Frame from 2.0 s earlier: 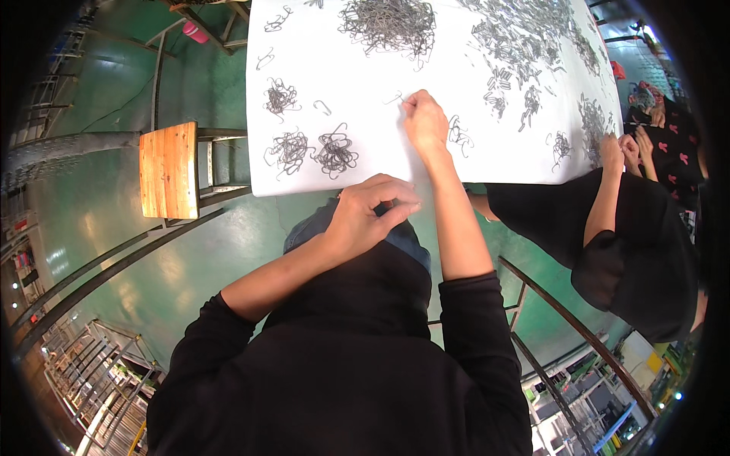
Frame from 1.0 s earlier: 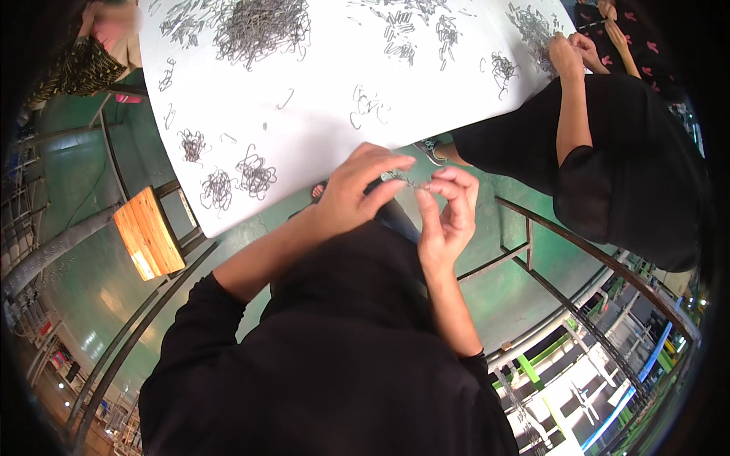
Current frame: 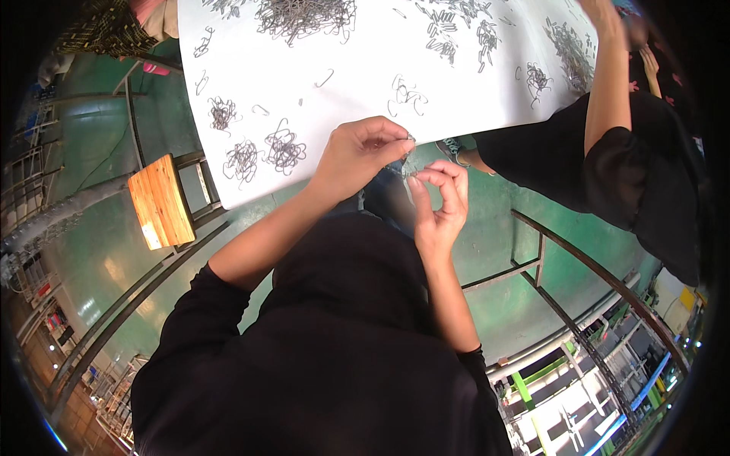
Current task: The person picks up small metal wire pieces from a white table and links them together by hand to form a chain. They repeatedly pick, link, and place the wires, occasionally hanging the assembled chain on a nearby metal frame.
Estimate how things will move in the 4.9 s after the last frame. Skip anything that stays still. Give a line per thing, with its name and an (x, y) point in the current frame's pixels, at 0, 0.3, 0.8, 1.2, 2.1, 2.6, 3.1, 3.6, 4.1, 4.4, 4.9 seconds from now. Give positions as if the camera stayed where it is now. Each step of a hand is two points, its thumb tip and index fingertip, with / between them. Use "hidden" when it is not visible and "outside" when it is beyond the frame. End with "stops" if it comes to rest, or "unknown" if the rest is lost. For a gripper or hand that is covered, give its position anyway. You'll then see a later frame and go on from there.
long chain of wire hooks and clips: (406, 182) (385, 195) (369, 198) hidden hidden hidden (393, 191) (421, 183) (430, 167) (414, 172) (387, 181)
flat metal clip: (411, 139) (390, 169) hidden hidden hidden hidden hidden hidden hidden hidden hidden
bent wire hook: hidden hidden hidden hidden (277, 45) (352, 78) (406, 187) hidden hidden hidden hidden
flat metal clip: hidden hidden hidden hidden hidden hidden hidden hidden hidden (393, 70) (396, 161)
left hand: (407, 146)/(407, 143) (385, 173)/(384, 167) (362, 204)/(361, 194) (373, 184)/(370, 172) (372, 187)/(370, 177) (368, 190)/(367, 184) (385, 193)/(390, 182) (409, 107)/(413, 93) (398, 13)/(395, 9) (393, 68)/(391, 67) (390, 165)/(392, 160)
right hand: (411, 179)/(416, 177) (386, 186)/(392, 183) (373, 73)/(367, 70) (339, 35)/(318, 36) (288, 47)/(289, 45) (353, 83)/(352, 89) (404, 192)/(404, 191) (431, 193)/(437, 191) (434, 192)/(440, 188) (420, 187)/(424, 181) (389, 181)/(395, 178)

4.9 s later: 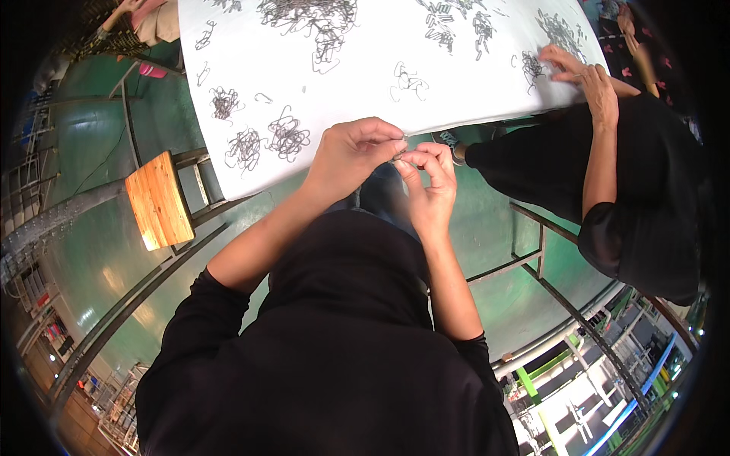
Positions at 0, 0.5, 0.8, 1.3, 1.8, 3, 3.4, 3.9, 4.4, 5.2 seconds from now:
long chain of wire hooks and clips: (394, 162) (386, 154) hidden hidden hidden (441, 147) (435, 147) (400, 160) (397, 161) (407, 162)
flat metal clip: (403, 141) (385, 150) hidden hidden hidden hidden hidden hidden hidden hidden
bent wire hook: hidden hidden hidden (337, 50) (386, 88) (453, 171) hidden hidden hidden hidden
flat metal clip: hidden hidden hidden hidden hidden hidden hidden (413, 115) (399, 157) hidden
left hand: (397, 144)/(399, 140) (375, 164)/(380, 156) (379, 175)/(381, 165) (379, 170)/(379, 160) (388, 168)/(392, 162) (436, 41)/(430, 37) (420, 37)/(417, 31) (407, 122)/(409, 115) (390, 164)/(395, 154) (397, 170)/(399, 160)
right hand: (396, 163)/(402, 159) (388, 148)/(388, 136) (342, 61)/(333, 57) (345, 50)/(340, 50) (393, 88)/(389, 93) (451, 174)/(457, 171) (439, 167)/(445, 164) (410, 164)/(416, 161) (403, 162)/(406, 154) (364, 49)/(365, 46)

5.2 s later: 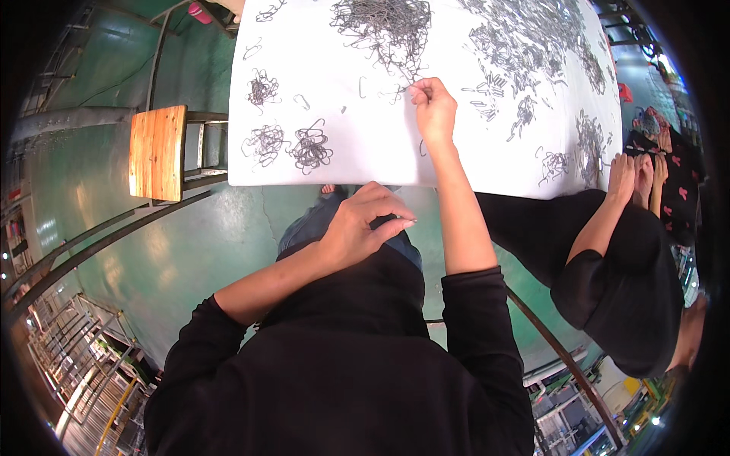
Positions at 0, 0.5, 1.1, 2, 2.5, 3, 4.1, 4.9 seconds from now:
long chain of wire hooks and clips: (415, 220) (420, 228) (455, 231) (428, 217) (424, 228) (421, 226) (408, 216) (434, 226)
bent wire hook: (408, 89) (452, 218) (464, 242) hidden hidden hidden hidden hidden
flat metal clip: hidden hidden hidden (460, 177) (440, 221) hidden hidden hidden
bent wire hook: hidden hidden hidden hidden hidden (419, 84) (416, 103) (459, 229)
left hand: (403, 224)/(410, 216) (410, 231)/(416, 224) (447, 215)/(455, 209) (457, 175)/(457, 173) (430, 222)/(435, 216) (410, 228)/(419, 223) (397, 219)/(407, 213) (427, 230)/(443, 220)
right hand: (414, 91)/(416, 88) (444, 230)/(445, 225) (461, 243)/(468, 246) (434, 231)/(441, 230) (419, 227)/(425, 228) (429, 133)/(429, 129) (418, 103)/(418, 104) (447, 230)/(450, 228)

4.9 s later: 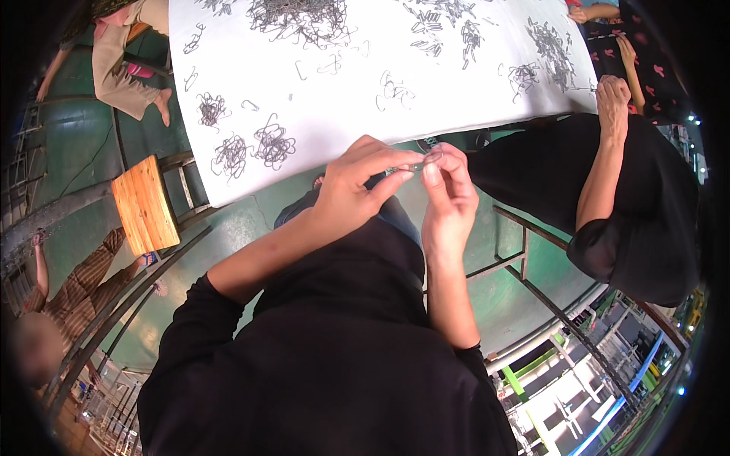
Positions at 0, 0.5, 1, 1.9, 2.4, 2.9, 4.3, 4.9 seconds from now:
long chain of wire hooks and clips: (408, 169) (431, 161) (424, 158) (375, 159) (378, 183) (401, 197) (407, 180) (435, 197)
flat metal clip: hidden (413, 46) (407, 50) (379, 147) hidden hidden hidden hidden
bent wire hook: hidden hidden hidden hidden (355, 50) (404, 67) (460, 136) (451, 186)
left hand: (404, 176)/(415, 160) (410, 50)/(408, 46) (405, 52)/(402, 48) (370, 158)/(373, 148) (369, 190)/(371, 179) (392, 202)/(395, 192) (400, 183)/(406, 178) (428, 194)/(439, 178)
right hand: (423, 168)/(426, 165) (434, 182)/(440, 180) (427, 180)/(433, 178) (370, 168)/(376, 164) (364, 58)/(367, 55) (408, 71)/(407, 68) (456, 139)/(455, 139) (449, 198)/(452, 199)

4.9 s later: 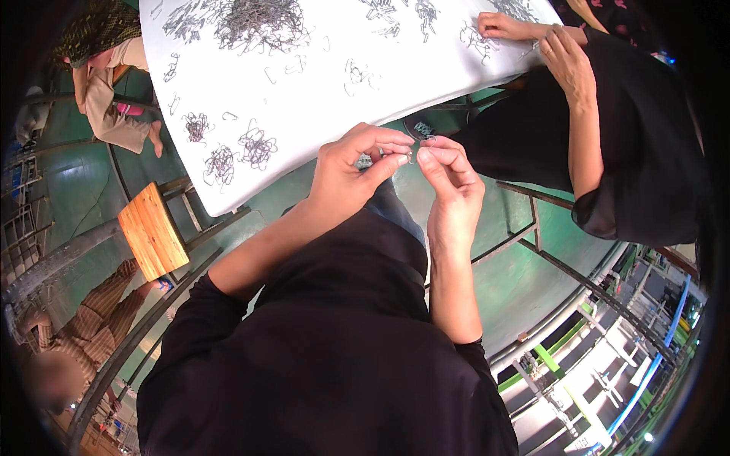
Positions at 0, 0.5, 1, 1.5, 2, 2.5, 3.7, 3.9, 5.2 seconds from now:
long chain of wire hooks and clips: (407, 158) (421, 158) (413, 178) (393, 183) (405, 179) (393, 162) (429, 213) (435, 215) (534, 370)
bent wire hook: (420, 144) (436, 126) hidden hidden hidden hidden hidden hidden hidden
flat metal clip: hidden hidden hidden hidden (385, 139) (336, 156) hidden hidden hidden
bent wire hook: hidden hidden hidden hidden hidden hidden (419, 118) (491, 207) outside
left hand: (400, 158)/(407, 139) (418, 144)/(417, 117) (388, 51)/(388, 47) (393, 47)/(395, 40) (371, 149)/(374, 139) (319, 171)/(318, 154) (376, 224)/(381, 216) (416, 236)/(428, 234) (546, 309)/(565, 305)
right hand: (420, 155)/(424, 155) (440, 142)/(445, 144) (436, 156)/(449, 156) (407, 169)/(416, 163) (372, 169)/(383, 165) (328, 172)/(335, 164) (417, 124)/(416, 123) (480, 215)/(483, 211) outside

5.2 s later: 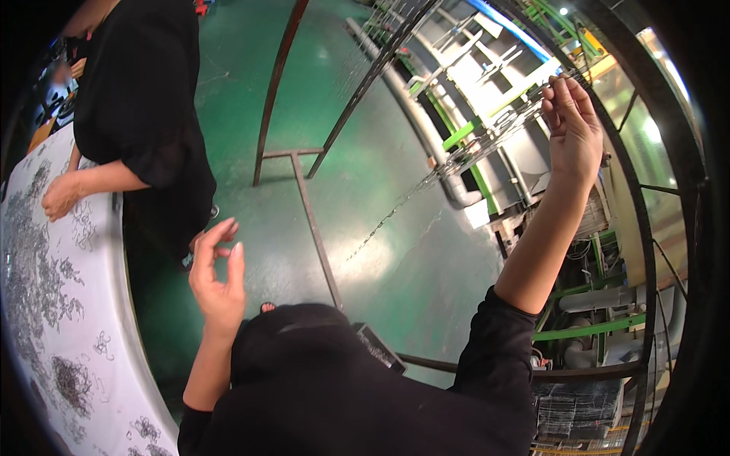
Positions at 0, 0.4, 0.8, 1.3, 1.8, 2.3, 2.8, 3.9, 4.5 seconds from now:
long chain of wire hooks and clips: (422, 185) (444, 172) (451, 146) (453, 168) (453, 168) (453, 168) (453, 168) hidden hidden
short chain of wire hooks and clips: hidden hidden hidden (370, 208) (370, 208) (348, 203) (325, 221) hidden hidden
bent wire hook: (552, 82) (575, 74) (574, 67) hidden hidden hidden hidden hidden hidden
left hand: (238, 247)/(231, 222) (235, 245)/(231, 221) (239, 242)/(235, 220) (232, 244)/(228, 224) (221, 262)/(220, 246) (219, 272)/(218, 260) (214, 283)/(213, 271) (55, 293)/(49, 285) (84, 301)/(78, 284)
right hand: (562, 83)/(560, 76) (583, 69)/(589, 76) (580, 60)/(590, 69) (586, 76)/(592, 82) (391, 223)/(398, 218) (375, 208)/(376, 208) (371, 219)/(374, 216) (160, 317)/(156, 313) (148, 305)/(146, 301)

